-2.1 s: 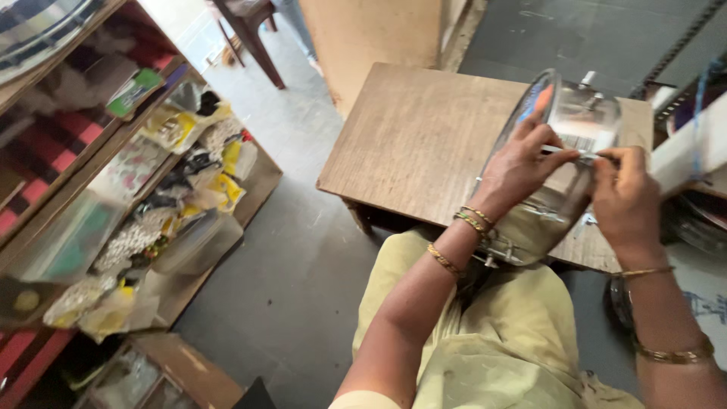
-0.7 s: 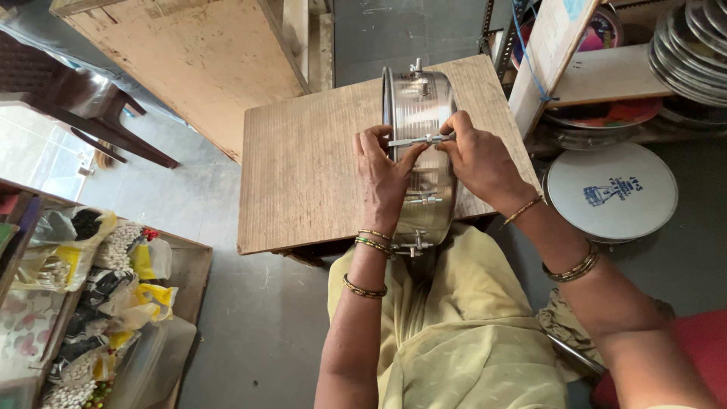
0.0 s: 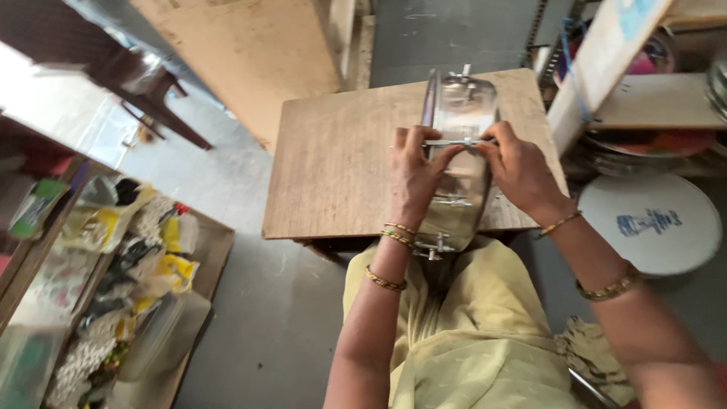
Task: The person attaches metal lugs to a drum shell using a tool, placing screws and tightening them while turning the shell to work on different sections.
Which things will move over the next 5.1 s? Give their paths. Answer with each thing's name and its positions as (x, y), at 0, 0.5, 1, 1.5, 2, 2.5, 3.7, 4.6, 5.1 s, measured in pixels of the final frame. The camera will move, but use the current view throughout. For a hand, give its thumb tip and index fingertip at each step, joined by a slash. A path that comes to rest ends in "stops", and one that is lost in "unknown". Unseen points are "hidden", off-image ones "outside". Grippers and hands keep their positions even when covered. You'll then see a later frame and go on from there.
hooked metal tension rod: (454, 143) (451, 147) (452, 145) (451, 146) (446, 141) (447, 144) (448, 139) (430, 144) (444, 80)
left hand: (458, 149)/(436, 137) (460, 150)/(435, 137) (461, 148)/(436, 137) (462, 149)/(434, 134) (444, 144)/(427, 122) (446, 144)/(434, 130) (446, 139)/(431, 132) (444, 143)/(435, 131) (456, 149)/(420, 111)
right hand: (478, 145)/(488, 137) (483, 142)/(490, 136) (480, 149)/(493, 137) (478, 150)/(490, 136) (469, 150)/(482, 139) (472, 151)/(486, 139) (474, 140)/(500, 136) (453, 145)/(450, 129) (454, 95)/(458, 104)

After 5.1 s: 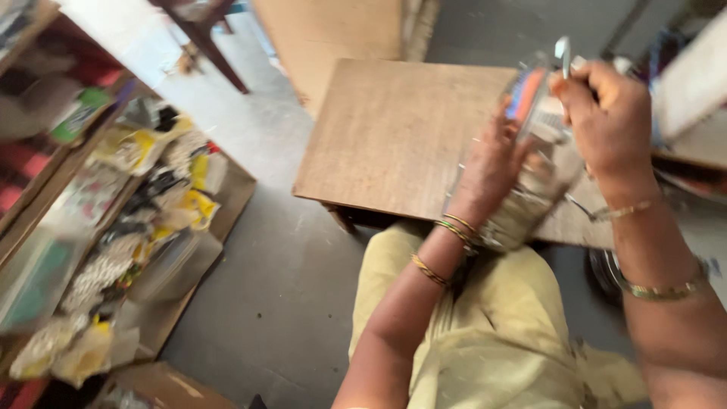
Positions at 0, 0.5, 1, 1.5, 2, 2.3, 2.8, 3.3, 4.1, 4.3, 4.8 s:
shiny steel drum shell: (528, 165) (527, 138) (536, 145) (519, 149) (519, 201) (505, 183) (510, 179) (523, 190) (512, 185) stops
hooked metal tension rod: (565, 59) (606, 200) (588, 203) (592, 214) stops
hooked metal tension rod: (508, 184) (500, 179) (506, 196) (496, 193) (528, 194) (519, 187) (513, 157) (532, 180) (513, 173) (512, 170) (519, 176)
small steel wrench: hidden hidden hidden hidden hidden hidden hidden (624, 182) (551, 196) (536, 199) (562, 155)
left hand: (535, 142)/(506, 94) (486, 137)/(500, 142) (487, 162)/(499, 163) (492, 198)/(480, 190) (528, 203)/(509, 190) (505, 195)/(510, 182) (517, 161)/(497, 154) (535, 184)/(520, 176) (517, 178)/(506, 170) (510, 174)/(497, 168) (519, 180)/(505, 174)
right hand: (558, 82)/(557, 94) (599, 212)/(602, 222) (576, 198)/(597, 201) (588, 266)/(582, 267) (606, 281)/(597, 282) (576, 246)/(573, 246) (511, 307)/(513, 295) (678, 142)/(678, 131) (540, 162)/(549, 158) (513, 235)/(518, 228) (575, 90)/(576, 88)

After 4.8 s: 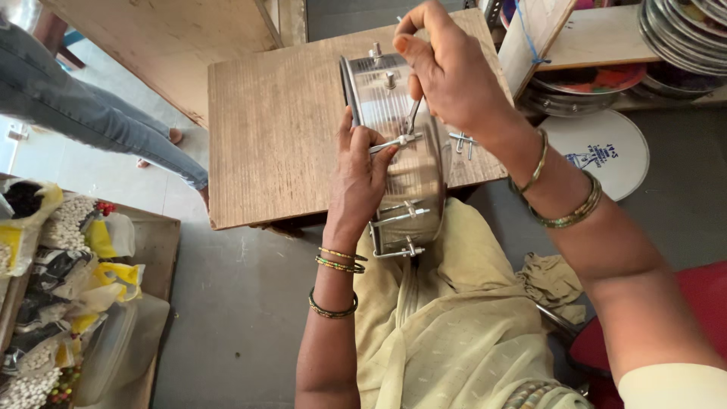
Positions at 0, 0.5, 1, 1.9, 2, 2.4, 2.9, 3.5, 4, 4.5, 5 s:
shiny steel drum shell: (395, 153) (399, 156) (399, 157) (391, 157) (392, 155) (396, 161) (389, 157) (392, 158) (379, 151) (380, 156) (394, 157)
hooked metal tension rod: (393, 142) (399, 144) (400, 142) (385, 147) (390, 144) (395, 150) (378, 149) (384, 148) (373, 144) (382, 145) (393, 146)
small steel wrench: (415, 110) (407, 115) (420, 166) (413, 170) (412, 170) (421, 119) (416, 117) (410, 114) (405, 148) (488, 153) hidden
left hand: (394, 146)/(380, 145) (401, 148)/(388, 148) (401, 145)/(386, 145) (389, 148)/(378, 145) (391, 149)/(378, 147) (396, 153)/(382, 153) (383, 150)/(373, 148) (383, 152)/(373, 148) (377, 150)/(360, 143) (385, 150)/(370, 144) (395, 151)/(381, 146)
right hand: (395, 39)/(399, 35) (366, 49)/(376, 60) (417, 208)/(409, 205) (402, 172)/(398, 166) (412, 208)/(407, 209) (419, 60)/(412, 46) (393, 158)/(410, 139) (403, 53)/(396, 44) (396, 136)/(398, 131) (503, 90)/(492, 112) (415, 149)/(414, 136)

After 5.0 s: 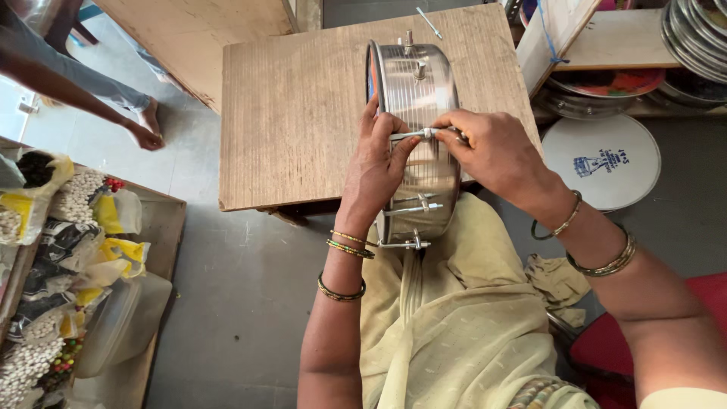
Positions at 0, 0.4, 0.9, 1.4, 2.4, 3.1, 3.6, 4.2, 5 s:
shiny steel drum shell: (416, 145) (417, 146) (419, 146) (410, 137) (419, 143) (432, 140) (427, 140) (425, 138) (430, 143)
hooked metal tension rod: (416, 134) (411, 135) (416, 136) (408, 127) (421, 145) (434, 145) (461, 127) (450, 129) (444, 115)
left hand: (417, 139)/(404, 134) (418, 138)/(404, 131) (416, 140)/(403, 134) (408, 134)/(394, 128) (419, 153)/(386, 140) (421, 157)/(404, 148) (404, 161)/(405, 141) (405, 171)/(418, 133) (415, 181)/(440, 145)
right hand: (438, 138)/(438, 125) (442, 162)/(436, 112) (450, 188)/(442, 135) (449, 167)/(443, 116) (449, 156)/(451, 137) (455, 147)/(457, 127) (485, 126)/(479, 114) (473, 115)/(463, 109) (438, 127)/(426, 104)

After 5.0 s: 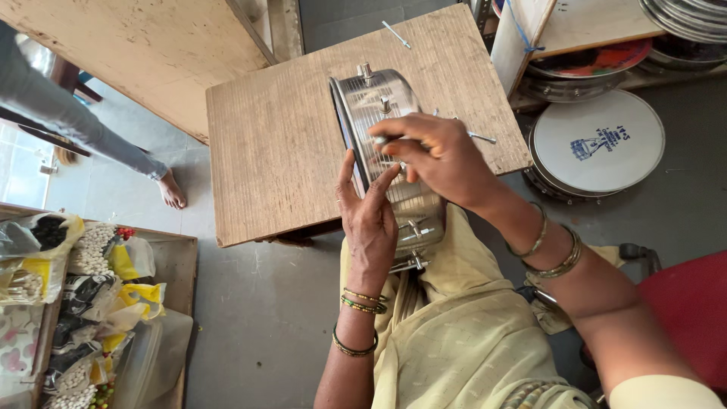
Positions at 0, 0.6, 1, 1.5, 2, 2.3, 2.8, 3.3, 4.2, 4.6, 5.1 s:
shiny steel drum shell: (386, 165) (368, 161) (369, 151) (369, 144) (361, 147) (371, 148) (369, 144) (370, 145) (373, 141) (369, 135) (373, 134)
hooked metal tension rod: (386, 141) (468, 125) (458, 134) (442, 146) stops
small steel wrench: hidden hidden hidden hidden hidden (468, 187) (388, 138) (369, 145) (386, 134) (387, 171) (391, 122)
left hand: (379, 203)/(394, 166) (341, 190)/(357, 169) (334, 165)/(351, 150) (330, 115)/(340, 101) (324, 104)/(320, 77) (341, 106)/(336, 73) (337, 108)/(330, 76) (339, 105)/(336, 76) (342, 99)/(338, 69) (336, 88)/(333, 59) (345, 85)/(344, 58)
right hand: (385, 152)/(370, 132) (468, 119)/(468, 113) (482, 109)/(479, 104) (447, 202)/(442, 197) (452, 211)/(459, 204) (471, 148)/(474, 150) (371, 84)/(376, 84) (351, 105)/(353, 100) (364, 84)/(364, 85) (392, 203)/(383, 207) (374, 71)/(374, 63)

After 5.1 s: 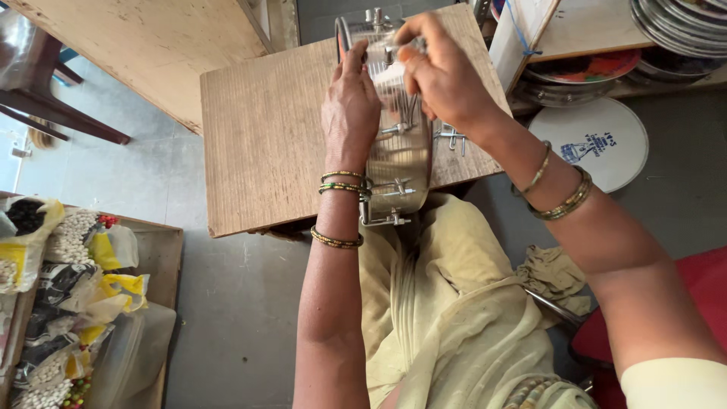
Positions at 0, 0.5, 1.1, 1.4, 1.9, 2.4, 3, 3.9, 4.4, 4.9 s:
small steel wrench: (413, 105) (408, 144) (416, 95) (396, 95) (395, 145) (428, 92) (416, 91) (400, 89) (393, 141) (407, 90)
left hand: (363, 68)/(364, 41) (361, 72)/(362, 43) (346, 64)/(348, 48) (344, 65)/(347, 48) (345, 66)/(349, 53) (346, 67)/(349, 51) (344, 64)/(348, 45) (343, 62)/(345, 44) (353, 61)/(357, 46) (355, 61)/(359, 44)
right hand: (401, 51)/(401, 43) (414, 185)/(397, 179) (422, 30)/(420, 29) (384, 33)/(383, 33) (392, 183)/(385, 184) (449, 76)/(448, 72) (376, 112)/(374, 107) (397, 28)/(396, 27) (377, 168)/(375, 167) (403, 32)/(400, 28)

